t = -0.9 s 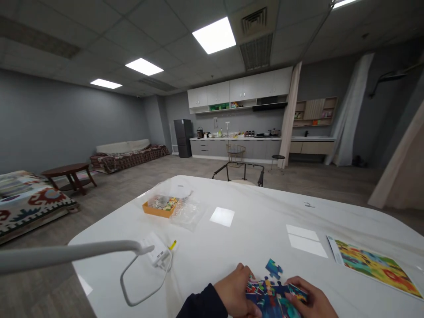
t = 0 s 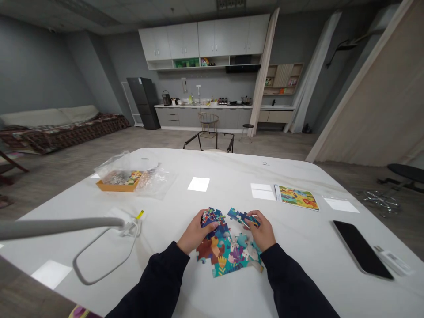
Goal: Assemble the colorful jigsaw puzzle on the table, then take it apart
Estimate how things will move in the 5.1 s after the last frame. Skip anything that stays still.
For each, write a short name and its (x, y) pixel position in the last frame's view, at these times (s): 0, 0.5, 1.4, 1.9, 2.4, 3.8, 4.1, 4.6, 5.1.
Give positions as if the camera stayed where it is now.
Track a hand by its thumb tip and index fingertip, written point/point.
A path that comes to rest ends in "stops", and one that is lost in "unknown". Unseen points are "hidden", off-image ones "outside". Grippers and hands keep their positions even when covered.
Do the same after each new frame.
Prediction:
colorful jigsaw puzzle pieces: (215, 221) (241, 218) (248, 223) (255, 228) (229, 218) (226, 222) (224, 219) (207, 256) (227, 265)
left hand: (219, 223)/(215, 215) (246, 222)/(242, 218) (254, 231)/(248, 214) (262, 233)/(257, 212) (235, 220)/(231, 207) (230, 207)/(227, 207) (229, 211)/(224, 208) (208, 243)/(215, 249) (239, 277)/(233, 252)
right hand: (245, 218)/(248, 217) (248, 213)/(251, 211) (259, 211)/(247, 212) (258, 214)/(241, 210) (248, 207)/(237, 201) (235, 205)/(223, 209) (235, 203)/(222, 206) (240, 265)/(239, 242) (245, 265)/(244, 251)

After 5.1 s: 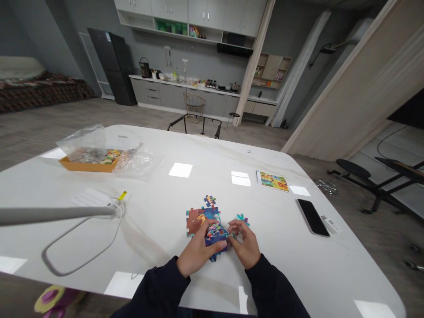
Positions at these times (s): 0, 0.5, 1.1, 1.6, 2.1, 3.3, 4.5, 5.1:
colorful jigsaw puzzle pieces: (216, 235) (210, 247) (215, 243) (216, 253) (209, 248) (168, 225) (143, 217) (145, 217)
left hand: (227, 243)/(221, 225) (209, 240)/(215, 238) (218, 236)/(220, 231) (218, 241)/(224, 242) (205, 234)/(214, 233) (160, 218)/(172, 211) (135, 212)/(148, 202) (135, 213)/(147, 206)
right hand: (229, 235)/(229, 224) (232, 232)/(234, 234) (234, 237)/(231, 227) (238, 251)/(229, 242) (238, 232)/(245, 227) (214, 203)/(212, 199) (166, 171)/(164, 167) (154, 156)/(156, 157)

